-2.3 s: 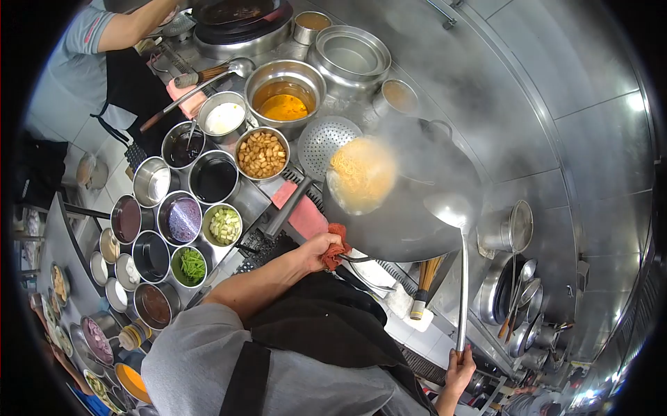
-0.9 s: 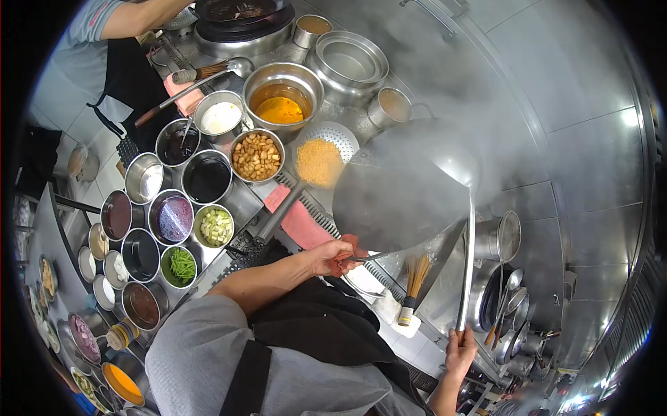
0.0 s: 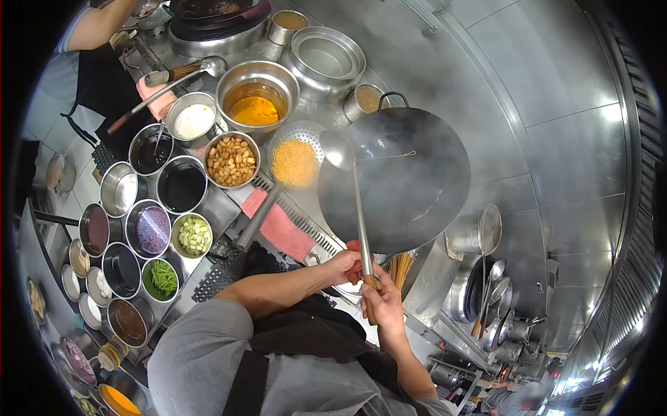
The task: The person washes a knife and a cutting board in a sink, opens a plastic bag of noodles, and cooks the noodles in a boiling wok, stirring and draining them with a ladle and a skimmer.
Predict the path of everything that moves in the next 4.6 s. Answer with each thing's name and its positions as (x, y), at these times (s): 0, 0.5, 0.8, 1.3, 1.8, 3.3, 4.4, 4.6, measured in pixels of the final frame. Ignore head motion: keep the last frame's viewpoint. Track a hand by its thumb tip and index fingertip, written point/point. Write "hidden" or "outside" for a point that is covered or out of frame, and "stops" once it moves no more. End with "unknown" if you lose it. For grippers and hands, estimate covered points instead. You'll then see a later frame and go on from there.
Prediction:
long steel ladle with wooden grip: (360, 213) (384, 220) (410, 200) (379, 212) (378, 223) (402, 209) (363, 72) (342, 71)
red cloth: (356, 255) (358, 260) (356, 260) (356, 260) (357, 260) (361, 240) (298, 222) (298, 222)
left hand: (370, 256)/(371, 258) (371, 254)/(367, 262) (368, 256)/(366, 261) (369, 254)/(366, 261) (369, 251)/(366, 260) (372, 237)/(371, 238) (299, 231)/(292, 217) (301, 231)/(294, 219)
right hand: (367, 284)/(375, 263) (382, 280)/(395, 260) (395, 279)/(409, 259) (385, 288)/(394, 268) (388, 296)/(396, 276) (394, 296)/(403, 273) (373, 102)/(373, 98) (350, 88)/(350, 91)

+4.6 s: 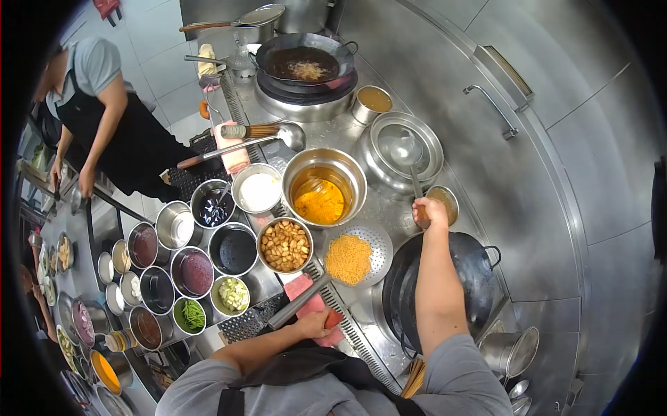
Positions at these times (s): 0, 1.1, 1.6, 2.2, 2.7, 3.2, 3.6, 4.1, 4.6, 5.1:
long steel ladle with wooden grip: (414, 179) (468, 373) (468, 341) (513, 229) (488, 148) (480, 184) (427, 180) (419, 206) (420, 257) (438, 204)
perforated steel skimmer: (347, 263) (347, 263) (347, 263) (347, 263) (348, 263) (371, 233) (379, 225) (377, 224) (376, 228) (370, 234)
yellow noodles: (348, 259) (348, 259) (348, 259) (348, 259) (348, 259) (371, 229) (379, 221) (378, 220) (377, 225) (372, 229)
steel swivel faucet spout: (490, 101) (490, 101) (490, 101) (490, 101) (496, 110) (498, 122) stops
left hand: (333, 327)/(331, 313) (347, 397)/(346, 391) (345, 396)/(347, 393) (311, 374)/(310, 369) (296, 320)/(292, 314) (331, 284)/(328, 281) (343, 270)/(340, 270) (349, 262)/(346, 259) (347, 262)/(345, 263) (342, 274)/(340, 273)
right hand: (418, 200)/(417, 203) (458, 411)/(462, 400) (442, 399)/(455, 384) (492, 303)/(508, 284) (504, 205)/(507, 182) (465, 259)/(480, 240) (423, 205)/(425, 202) (426, 225)/(420, 224) (420, 302)/(421, 286) (431, 240)/(442, 225)

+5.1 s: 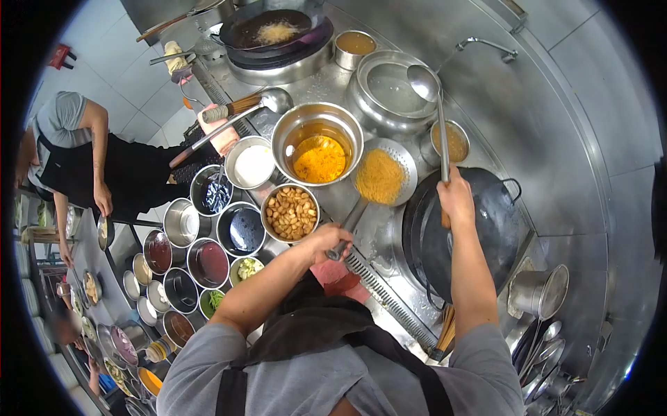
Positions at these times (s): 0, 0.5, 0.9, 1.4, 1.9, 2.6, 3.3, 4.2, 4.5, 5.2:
long steel ladle with wooden grip: (443, 140) (411, 121) (431, 175) (426, 256) (429, 276) (459, 269) (457, 248) (420, 116) (410, 120) (419, 229)
perforated steel skimmer: (377, 183) (378, 184) (378, 183) (373, 206) (365, 248) (369, 255) (363, 253) (362, 211) (366, 208) (373, 198)
yellow noodles: (378, 177) (378, 178) (380, 177) (375, 202) (369, 243) (374, 251) (366, 254) (367, 205) (371, 201) (376, 192)
left hand: (352, 232)/(350, 232) (346, 235)/(345, 233) (351, 234)/(351, 236) (348, 264)/(347, 265) (337, 334)/(338, 321) (343, 354)/(344, 342) (334, 341)/(333, 331) (331, 271)/(330, 270) (337, 266)/(336, 265) (342, 244)/(340, 242)
right hand: (442, 180)/(451, 163) (417, 132)/(416, 137) (443, 209)/(434, 199) (422, 308)/(430, 286) (419, 331)/(435, 313) (440, 335)/(459, 317) (438, 319)/(455, 301) (419, 140)/(421, 137) (418, 130)/(416, 133) (426, 271)/(427, 254)

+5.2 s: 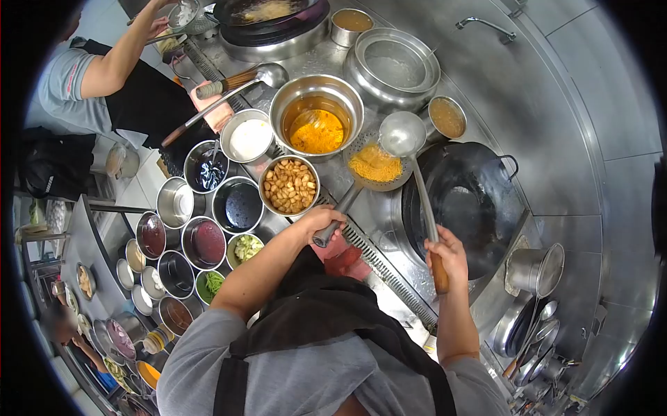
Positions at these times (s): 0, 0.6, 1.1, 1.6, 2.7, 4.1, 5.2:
long steel ladle with wooden grip: (423, 198) (448, 125) (411, 92) (430, 167) (413, 281) (470, 233) (460, 243)
perforated steel skimmer: (372, 171) (368, 173) (365, 172) (370, 179) (366, 231) (388, 265) (409, 251)
yellow noodles: (375, 164) (370, 166) (367, 164) (373, 172) (362, 226) (395, 255) (419, 242)
left hand: (344, 215)/(342, 214) (338, 227)/(335, 225) (336, 227)/(335, 225) (341, 229)/(337, 229) (340, 271)/(341, 270) (361, 324)/(362, 313) (364, 342)/(363, 325)
right hand: (432, 240)/(432, 223) (449, 173)/(457, 154) (416, 99)/(416, 102) (445, 202)/(436, 188) (425, 329)/(431, 308) (457, 298)/(472, 276) (448, 302)/(466, 281)

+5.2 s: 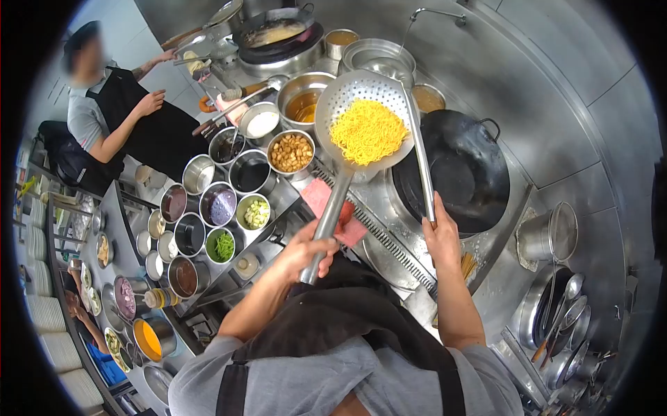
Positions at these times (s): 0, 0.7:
right hand: (428, 218)/(440, 191) (424, 242)/(439, 216)

